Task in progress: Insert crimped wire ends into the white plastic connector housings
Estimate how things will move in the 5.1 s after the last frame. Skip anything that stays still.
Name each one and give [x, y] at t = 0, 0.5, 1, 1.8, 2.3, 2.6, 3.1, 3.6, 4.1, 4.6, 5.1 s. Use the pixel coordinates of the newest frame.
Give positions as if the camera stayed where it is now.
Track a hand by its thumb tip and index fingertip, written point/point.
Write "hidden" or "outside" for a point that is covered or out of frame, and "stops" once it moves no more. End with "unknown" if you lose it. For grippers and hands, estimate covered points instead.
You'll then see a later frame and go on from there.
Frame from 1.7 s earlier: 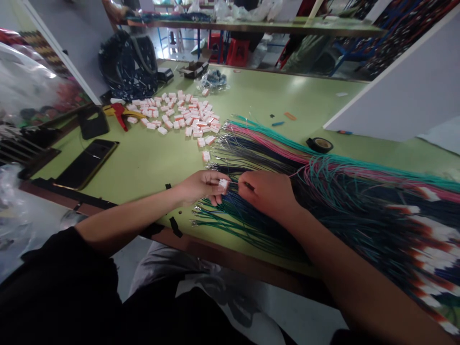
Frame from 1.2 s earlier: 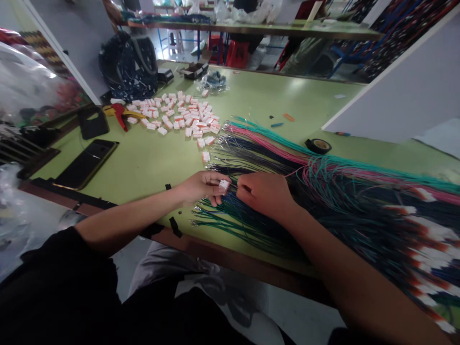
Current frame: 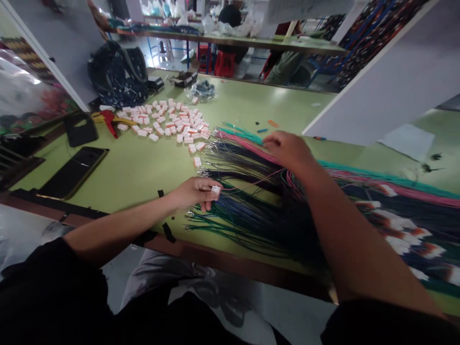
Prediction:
white plastic connector housing: [216, 191] [216, 191] [216, 190] [228, 180] [226, 182] [227, 183] [227, 183] [228, 186] [237, 177] [275, 146] [288, 152]
teal crimped wire: [262, 144] [282, 143] [271, 152] [243, 176] [241, 180] [240, 181] [237, 184] [233, 186] hidden hidden hidden
left hand: [218, 197]/[223, 190] [220, 198]/[224, 191] [220, 197]/[222, 190] [231, 188]/[235, 178] [230, 189]/[232, 179] [232, 190]/[234, 180] [231, 190]/[235, 180] [234, 192]/[237, 186] [238, 183]/[241, 173] [269, 148]/[272, 146] [285, 169]/[274, 176]
right hand: [263, 148]/[255, 148] [287, 140]/[282, 141] unknown

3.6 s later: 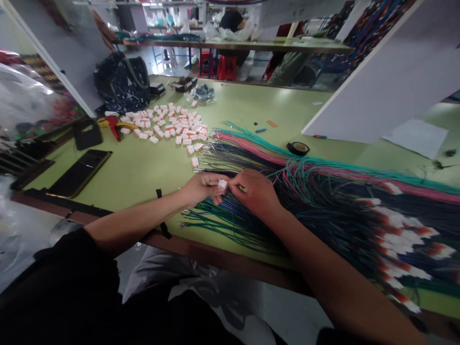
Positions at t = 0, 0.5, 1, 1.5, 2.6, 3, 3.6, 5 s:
white plastic connector housing: [223, 184] [232, 175] [267, 144] [281, 149] [299, 152] [305, 151] [298, 154] [304, 155]
left hand: [229, 190]/[232, 184] [232, 181]/[235, 171] [261, 146]/[264, 143] [279, 166]/[267, 173] [287, 172]/[287, 170] [289, 178]/[288, 182] [286, 174]/[285, 176] [283, 178]/[284, 176]
right hand: [232, 181]/[231, 190] [226, 188]/[227, 170] [250, 174]/[246, 183] [281, 163]/[275, 160] [296, 151]/[294, 157] [301, 151]/[302, 156] [316, 140]/[307, 145] [302, 183]/[292, 177]

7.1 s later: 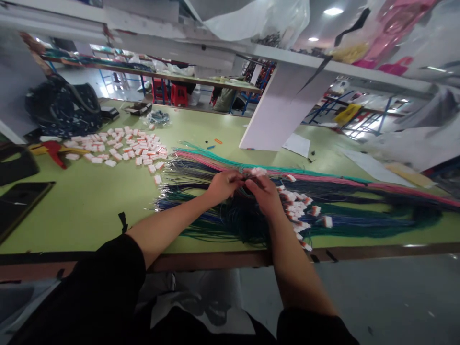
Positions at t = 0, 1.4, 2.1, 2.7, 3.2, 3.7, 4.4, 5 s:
white plastic connector housing: [258, 172] [284, 166] hidden hidden hidden hidden hidden hidden
white plastic connector housing: hidden hidden hidden hidden [157, 177] [155, 175] [163, 191] [166, 194]
black tape roll: [246, 175] [290, 173] [317, 178] [240, 162] [230, 163] stops
dark green crimped wire: hidden hidden hidden hidden hidden [170, 215] [173, 196] [175, 198]
left hand: [242, 183]/[243, 180] [251, 183]/[257, 176] [268, 219]/[271, 199] [168, 184]/[181, 174] [157, 181]/[159, 178] [155, 168]/[153, 172] [170, 182]/[167, 185] [172, 184]/[167, 187]
right hand: [244, 181]/[242, 178] [270, 172]/[275, 161] [305, 172]/[304, 167] [237, 159]/[240, 152] [174, 208]/[175, 211] [171, 212]/[173, 213] [175, 196]/[176, 200] [178, 197]/[180, 205]

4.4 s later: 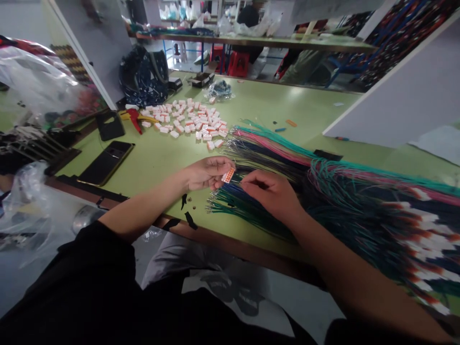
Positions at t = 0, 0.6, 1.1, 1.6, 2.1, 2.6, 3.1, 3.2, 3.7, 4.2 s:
white plastic connector housing: [228, 175] [230, 179] [233, 178] [235, 179] [225, 189] [223, 202] [224, 201] [226, 201] [230, 194] [231, 186]
dark green crimped wire: [239, 183] [240, 185] [239, 185] [239, 184] [238, 198] [237, 212] [237, 210] [239, 208] hidden hidden
blue crimped wire: hidden hidden hidden hidden hidden [250, 189] [235, 182] [231, 181] [234, 185] [242, 190]
left hand: [239, 167]/[233, 169] [240, 169]/[233, 171] [244, 180]/[233, 175] [246, 184]/[234, 177] [233, 198]/[226, 190] [227, 212]/[221, 204] [228, 211]/[223, 205] [230, 209]/[226, 204] [236, 196]/[234, 190] [240, 187]/[233, 183]
right hand: [243, 184]/[242, 188] [244, 185]/[244, 194] [242, 186]/[241, 195] [241, 186]/[240, 195] [247, 189]/[246, 193] [254, 193]/[254, 198] [240, 187]/[236, 182] [235, 186]/[231, 181] [240, 188]/[235, 189] [248, 191]/[247, 197]

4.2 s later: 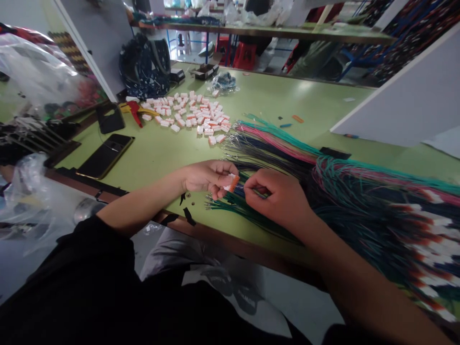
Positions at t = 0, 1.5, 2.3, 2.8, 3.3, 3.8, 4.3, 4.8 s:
white plastic connector housing: [231, 182] [234, 180] [221, 192] [224, 185] [229, 183] [232, 177] stops
green crimped wire: hidden hidden [245, 179] [251, 171] [246, 171] [246, 179] [245, 182] [242, 183]
left hand: [240, 184]/[233, 180] [246, 179]/[233, 176] [232, 197]/[224, 189] [232, 190]/[225, 183] [236, 188]/[237, 178] [239, 183]/[236, 174] [239, 182]/[236, 173] [244, 182]/[236, 174]
right hand: [248, 188]/[247, 194] [242, 182]/[243, 190] [250, 181]/[249, 184] [255, 174]/[247, 174] [256, 171]/[247, 170] [252, 181]/[248, 186] [252, 182]/[251, 189] [247, 185]/[245, 191]

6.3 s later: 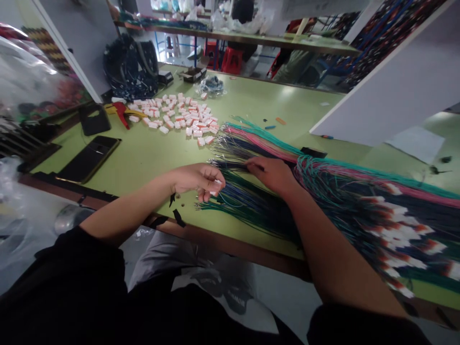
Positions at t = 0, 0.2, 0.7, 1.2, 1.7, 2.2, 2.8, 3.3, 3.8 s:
white plastic connector housing: [217, 186] [217, 180] [220, 178] [220, 177] [222, 178] [223, 178] [222, 185] [220, 181] [219, 179]
black crimped wire: [245, 164] [274, 160] [232, 177] [231, 178] [228, 180] [228, 179] hidden hidden hidden
yellow-green crimped wire: hidden hidden hidden hidden hidden hidden [267, 161] [277, 156] [295, 148]
left hand: [224, 193]/[221, 189] [225, 186]/[222, 183] [225, 181]/[226, 175] [226, 181]/[226, 175] [232, 181]/[226, 177] [228, 182]/[225, 178] [230, 191]/[226, 185] [228, 186]/[225, 182] [228, 184]/[225, 179]
right hand: [254, 166]/[249, 164] [274, 159]/[269, 161] [237, 177]/[233, 182] [237, 179]/[236, 186] [230, 181]/[230, 188] [229, 181]/[229, 187] [271, 163]/[266, 164] [282, 157]/[280, 161] [294, 146]/[289, 153]

